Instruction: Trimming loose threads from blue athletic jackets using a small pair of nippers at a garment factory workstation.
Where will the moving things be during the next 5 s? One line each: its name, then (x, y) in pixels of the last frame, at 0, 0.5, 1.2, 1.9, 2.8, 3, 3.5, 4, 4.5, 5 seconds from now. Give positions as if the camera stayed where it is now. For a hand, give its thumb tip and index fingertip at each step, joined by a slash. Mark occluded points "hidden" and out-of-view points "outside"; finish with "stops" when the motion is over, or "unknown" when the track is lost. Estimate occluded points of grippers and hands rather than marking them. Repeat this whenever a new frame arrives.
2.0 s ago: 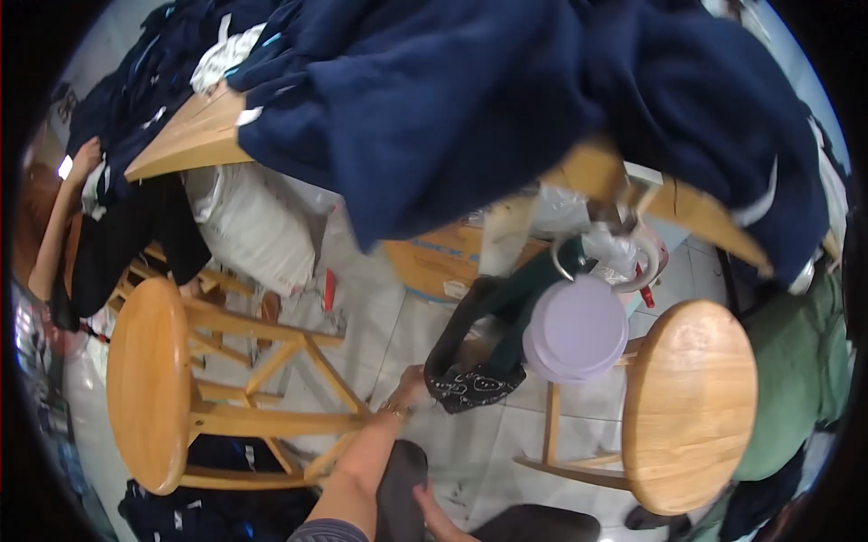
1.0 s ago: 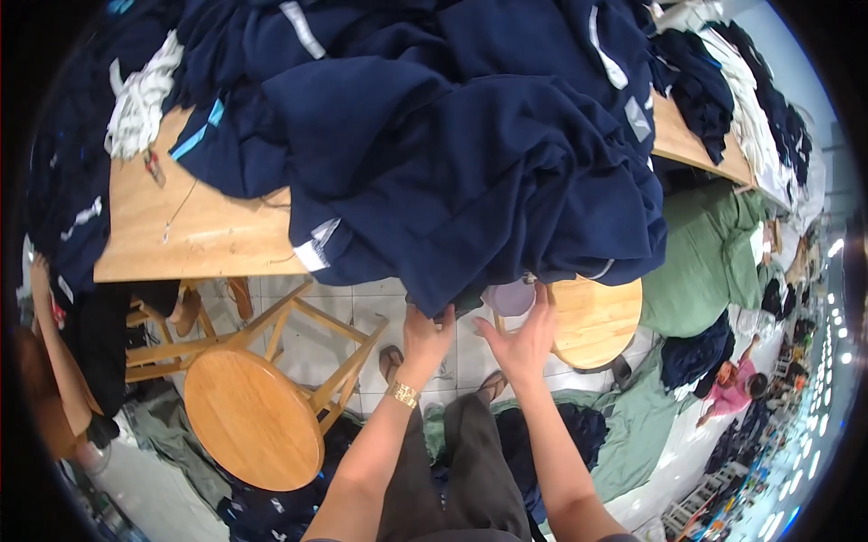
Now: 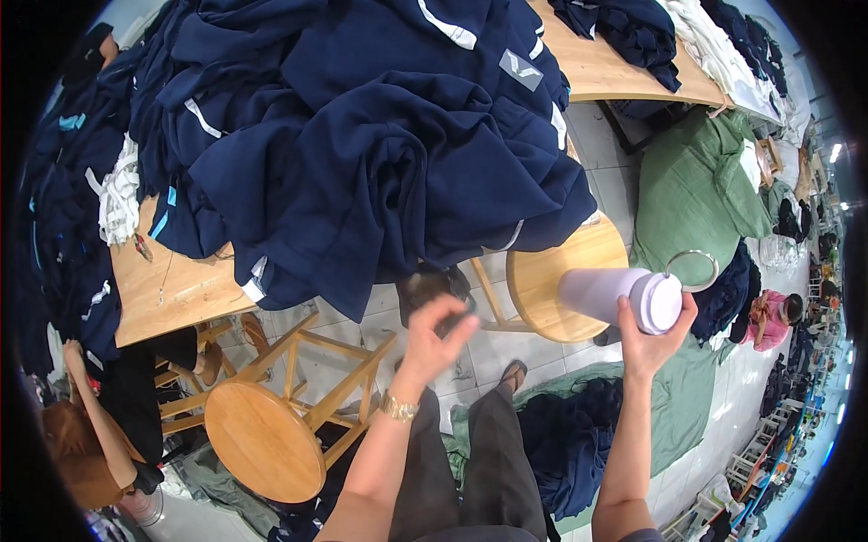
lavender water bottle with ring handle: (620, 297) (612, 292) (601, 291) stops
black tote bag with green handles: (433, 290) (435, 330) (431, 325) (442, 358) (437, 372) (436, 374) (424, 375) (422, 376) (402, 387) (430, 383)
white and pink packet: hidden (436, 340) (436, 340) (436, 340) (425, 380) (428, 377) (443, 351) stops
left hand: (473, 322)/(465, 315) (460, 426)/(457, 420) (415, 348)/(413, 320) (402, 387)/(404, 339) (404, 393)/(400, 344) (399, 391)/(400, 345) (401, 403)/(404, 355) (351, 358)/(347, 361) (348, 368)/(367, 369) (373, 367)/(392, 362)
right hand: (625, 301)/(678, 286) (630, 304)/(683, 291) (420, 342)/(415, 331) (421, 362)/(422, 355) (426, 390)/(416, 382) (423, 389)/(416, 382) (422, 367)/(428, 362) (436, 363)/(431, 363) (425, 379)/(412, 371) (445, 373)/(456, 359)

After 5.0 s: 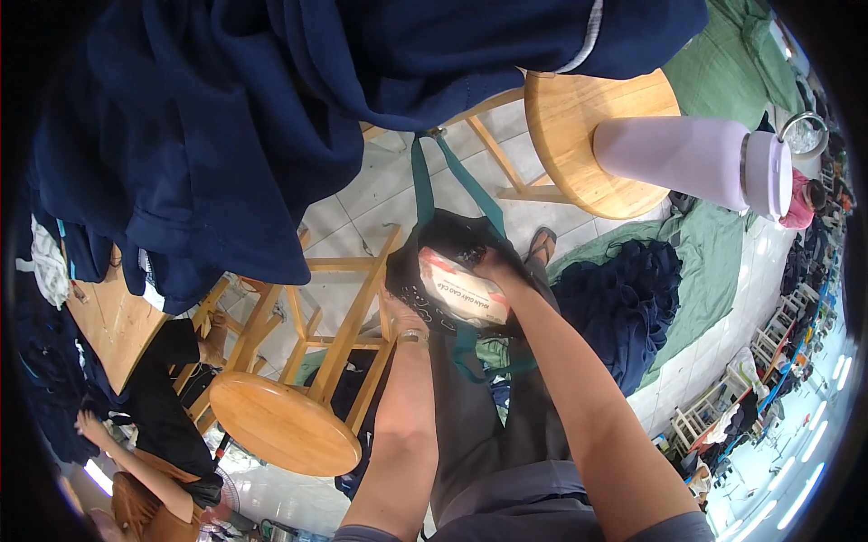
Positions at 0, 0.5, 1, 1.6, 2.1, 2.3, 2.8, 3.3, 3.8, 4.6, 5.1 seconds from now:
black tote bag with green handles: (452, 278) (447, 283) (452, 273) (454, 283) (447, 280) (448, 280) (447, 282) (463, 257) (431, 237) (406, 278) (410, 264)
white and pink packet: (462, 286) (462, 286) (462, 286) (462, 286) (462, 286) (462, 286) (462, 286) (462, 286) (426, 249) (431, 305) (699, 275)
left hand: (381, 276)/(401, 263) (387, 273)/(417, 265) (391, 275)/(411, 264) (386, 279)/(406, 268) (409, 279)/(433, 266) (405, 280)/(430, 267) (406, 263)/(430, 251) (445, 250)/(411, 222) (388, 295)/(389, 281) (348, 308)/(356, 261) (353, 309)/(363, 270)
right hand: (467, 262)/(476, 242) (454, 263)/(468, 264) (461, 258)/(474, 249) (465, 257)/(461, 253) (474, 262)/(469, 257) (472, 266)/(468, 260) (487, 269)/(481, 262) (492, 243)/(486, 236) (425, 269)/(435, 219) (452, 294)/(435, 267) (676, 282)/(667, 260)

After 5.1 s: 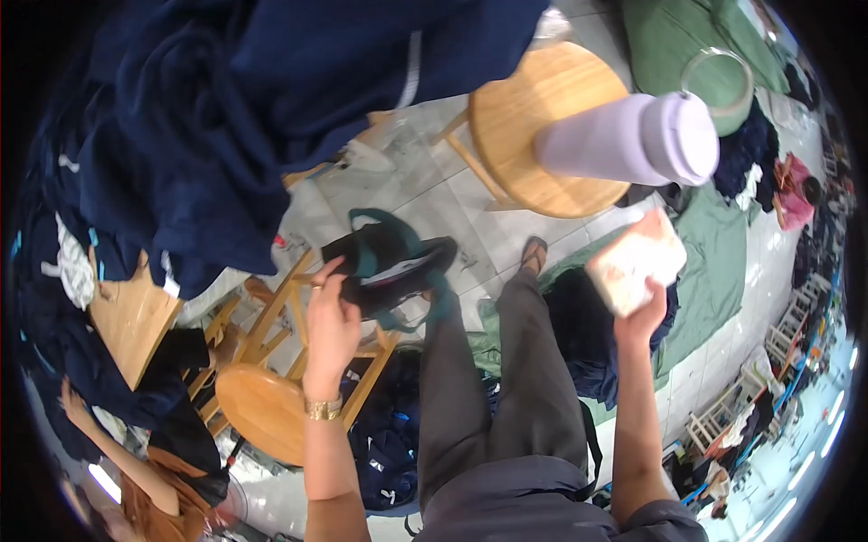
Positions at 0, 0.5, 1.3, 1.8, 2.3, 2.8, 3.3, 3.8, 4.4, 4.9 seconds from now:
black tote bag with green handles: (385, 270) (393, 272) (468, 288) (435, 291) (401, 268) (410, 305) (429, 304) (470, 314) (409, 259) (419, 275)
white and pink packet: (637, 262) (603, 95) (603, 95) (603, 95) (603, 95) (603, 95) (603, 95) (603, 95) (603, 95) (658, 202)
small blue and white inhaler stick: hidden hidden hidden hidden hidden hidden hidden hidden (625, 232) (597, 274)
left hand: (338, 308)/(345, 275) (335, 327)/(335, 268) (376, 300)/(410, 234) (376, 303)/(393, 246) (356, 286)/(370, 233) (357, 306)/(372, 257) (384, 321)/(400, 271) (442, 346)/(464, 301) (389, 318)/(401, 269) (387, 323)/(391, 268)
right hand: (650, 279)/(643, 259) (689, 181)/(686, 171) (470, 303)/(469, 286) (464, 339)/(457, 326) (404, 274)/(403, 267) (430, 324)/(415, 305) (428, 303)/(423, 292) (447, 309)/(443, 299) (610, 216)/(645, 202) (634, 212)/(664, 189)

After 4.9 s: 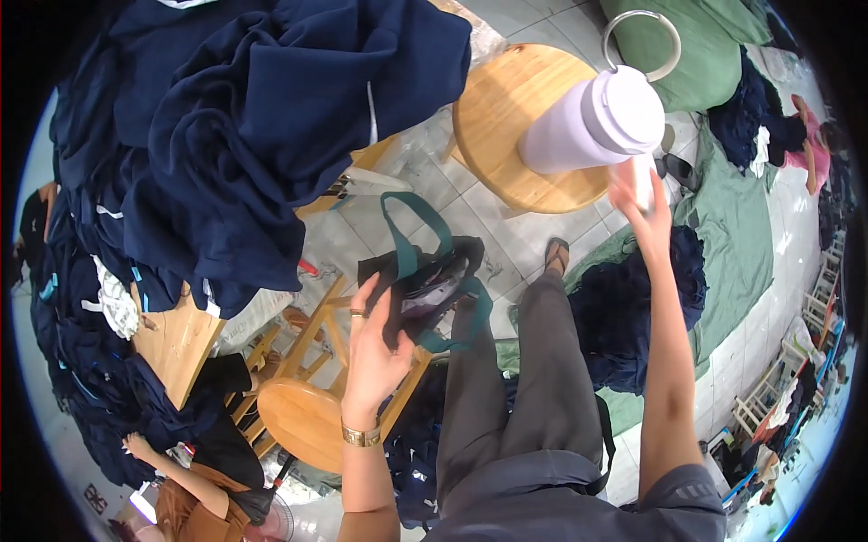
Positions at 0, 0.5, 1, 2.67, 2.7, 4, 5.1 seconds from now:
black tote bag with green handles: (420, 287) (440, 304) (409, 301) (401, 219) (399, 217) hidden (387, 202)
small blue and white inhaler stick: (592, 261) (564, 310) (532, 358) (414, 179) (413, 171) hidden hidden
left hand: (398, 334)/(394, 284) (479, 393)/(498, 365) (383, 364)/(381, 317) (371, 213)/(369, 199) (368, 197)/(367, 189) (471, 314)/(446, 269) unknown
right hand: (621, 195)/(647, 166) (457, 316)/(443, 308) (513, 346)/(510, 341) (385, 207)/(383, 194) (384, 197)/(383, 184) (560, 377)/(546, 350) (608, 177)/(624, 134)

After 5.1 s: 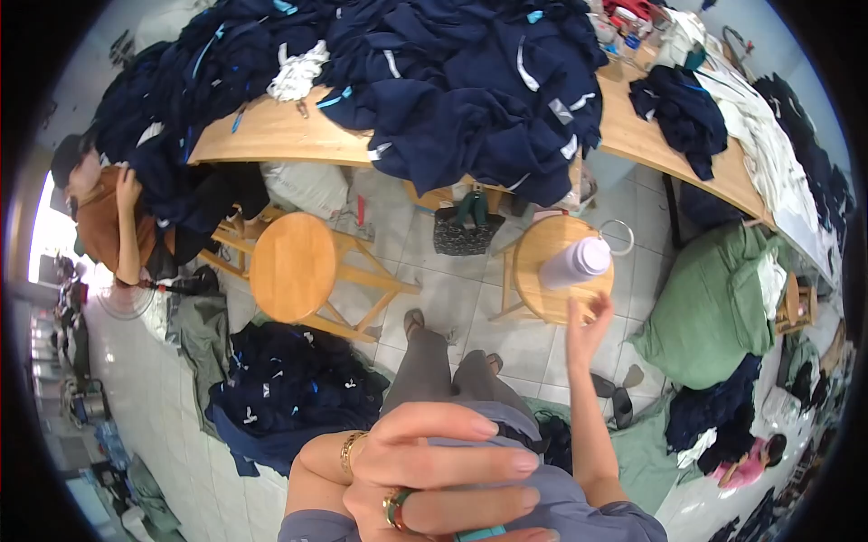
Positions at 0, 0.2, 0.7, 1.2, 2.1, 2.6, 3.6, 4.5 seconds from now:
lavender water bottle with ring handle: (575, 264) (573, 264) (528, 274) (478, 261) (477, 232) (477, 232) hidden hidden
small blue and white inhaler stick: (480, 533) (423, 515) (283, 438) (235, 380) (180, 297) hidden hidden hidden
round wooden stool: (293, 267) (293, 267) (293, 267) (293, 267) (293, 267) (293, 267) (308, 249) hidden
left hand: (533, 526)/(546, 523) (519, 537)/outside (319, 461)/(281, 450) (254, 412)/(222, 381) (169, 348)/(177, 297) (67, 403)/(70, 377) (284, 17)/(294, 18) outside
right hand: (571, 300)/(596, 294) (557, 273)/(600, 258) (514, 279)/(559, 252) (469, 259)/(502, 231) (480, 248)/(513, 218) (428, 267)/(436, 270) (345, 251)/(352, 243) (329, 207)/(326, 197)

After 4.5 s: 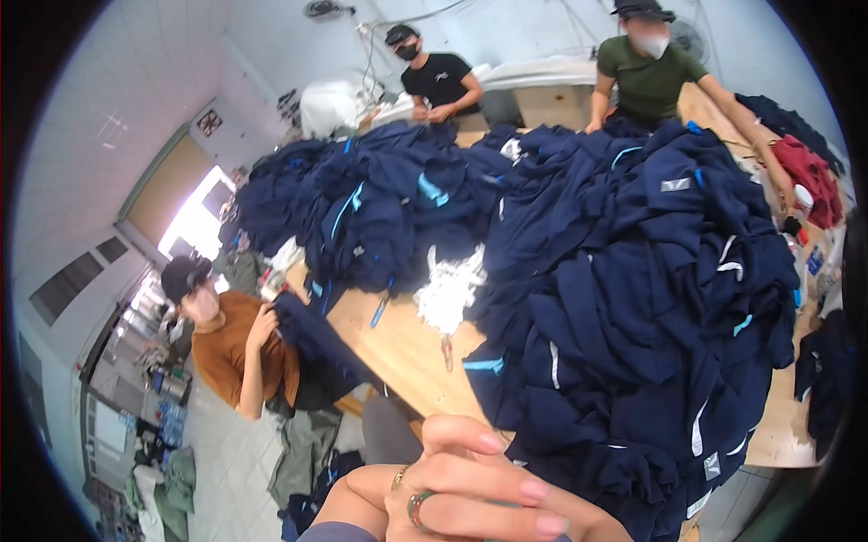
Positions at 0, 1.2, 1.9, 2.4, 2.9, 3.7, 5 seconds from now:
small blue and white inhaler stick: hidden (206, 372) (220, 371) (234, 363) (237, 363) (413, 346) (431, 358)
left hand: outside (186, 399)/(193, 385) (206, 395)/(206, 382) (220, 386)/(219, 372) (217, 387)/(220, 373) (411, 343)/(412, 339) (429, 355)/(430, 351)
right hand: (453, 466)/(454, 453) (512, 443)/(522, 420) (513, 446)/(522, 420) (514, 448)/(523, 422) (512, 449)/(522, 423) (508, 455)/(520, 430) (494, 453)/(502, 432)

